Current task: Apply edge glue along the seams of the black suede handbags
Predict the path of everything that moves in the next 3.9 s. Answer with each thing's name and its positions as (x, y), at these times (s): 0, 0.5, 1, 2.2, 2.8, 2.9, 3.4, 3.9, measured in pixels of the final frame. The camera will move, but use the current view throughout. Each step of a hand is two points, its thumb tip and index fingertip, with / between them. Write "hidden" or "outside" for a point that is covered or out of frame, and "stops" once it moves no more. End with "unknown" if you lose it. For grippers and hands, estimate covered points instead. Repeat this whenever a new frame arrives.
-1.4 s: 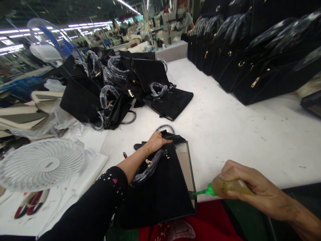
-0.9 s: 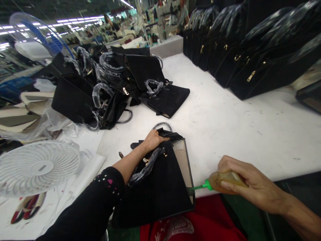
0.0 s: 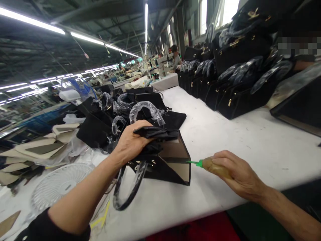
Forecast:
black suede handbag: (158, 157) (162, 160) (163, 160) (163, 161) (159, 171) (159, 172) (159, 183) (160, 186)
glue bottle with green nozzle: (216, 167) (214, 161) (217, 162) (215, 170) (216, 173) (216, 166) (216, 168) (215, 174)
left hand: (160, 135)/(155, 133) (172, 145)/(175, 146) (172, 144)/(173, 146) (169, 148)/(173, 150) (165, 157)/(172, 157) (164, 160)/(172, 159) (163, 176)/(172, 174) (160, 182)/(162, 179)
right hand: (215, 170)/(209, 164) (211, 162)/(209, 159) (212, 161)/(214, 162) (212, 168)/(213, 169) (214, 172)/(214, 173) (214, 169)/(213, 169) (212, 168)/(212, 168) (211, 173)/(213, 174)

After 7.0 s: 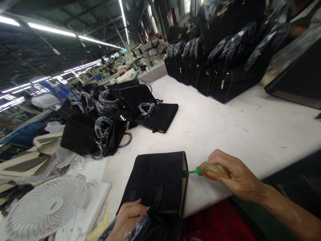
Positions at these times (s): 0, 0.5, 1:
glue bottle with green nozzle: (213, 171) (215, 168) (216, 182)
right hand: (208, 172)/(210, 173) (211, 170)/(209, 168) (213, 183)/(214, 186)

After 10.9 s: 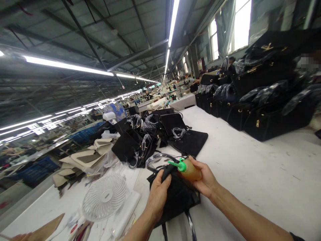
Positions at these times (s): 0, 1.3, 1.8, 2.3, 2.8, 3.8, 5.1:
black suede handbag: (175, 194) (172, 196) (168, 191) (171, 197) (180, 187) (198, 214) (197, 219)
glue bottle with green nozzle: (189, 170) (184, 188) (180, 188) (192, 185) (246, 177) (280, 203) (264, 195)
right hand: (187, 158)/(184, 163) (182, 167)/(179, 174) (177, 169)/(175, 174) (191, 165)/(189, 172) (245, 157)/(240, 160) (280, 191)/(275, 190) (261, 190)/(262, 191)

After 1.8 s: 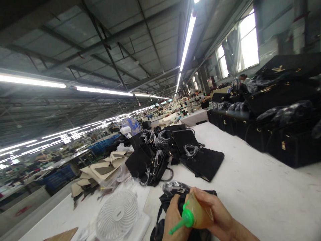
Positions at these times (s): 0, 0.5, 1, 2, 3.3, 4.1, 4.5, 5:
black suede handbag: (183, 216) (186, 223) (196, 213) outside outside outside outside outside
glue bottle with green nozzle: (197, 214) (211, 211) (277, 212) outside outside outside outside outside
right hand: (193, 190)/(191, 196) (208, 188)/(205, 195) (272, 185)/(266, 189) outside (304, 235)/(306, 237) (296, 227)/(298, 230) (304, 236)/(304, 236) outside

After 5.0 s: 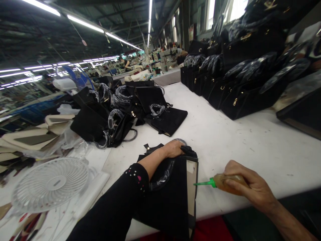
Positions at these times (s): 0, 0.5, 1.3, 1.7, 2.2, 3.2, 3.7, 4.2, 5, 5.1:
black suede handbag: (168, 193) (167, 191) (167, 191) (167, 191) (167, 190) (166, 190) (164, 166) (160, 174) stops
glue bottle with green nozzle: (228, 183) (229, 181) (231, 193) (229, 210) (232, 213) (231, 219) (223, 182) (227, 186) (228, 183) (227, 182)
left hand: (183, 154)/(184, 155) (184, 154)/(184, 155) (184, 154)/(185, 155) (184, 153)/(185, 155) (184, 153)/(185, 154) (182, 150)/(183, 150) (175, 138)/(175, 143) (168, 156)/(172, 161) (168, 158)/(168, 166) (168, 159)/(168, 168)
right hand: (225, 176)/(224, 177) (227, 177)/(225, 176) (231, 196)/(227, 192) (231, 207)/(226, 204) (233, 213)/(228, 209) (227, 210)/(228, 216) (219, 178)/(218, 178) (222, 182)/(222, 184) (224, 176)/(224, 179) (225, 178)/(225, 180)

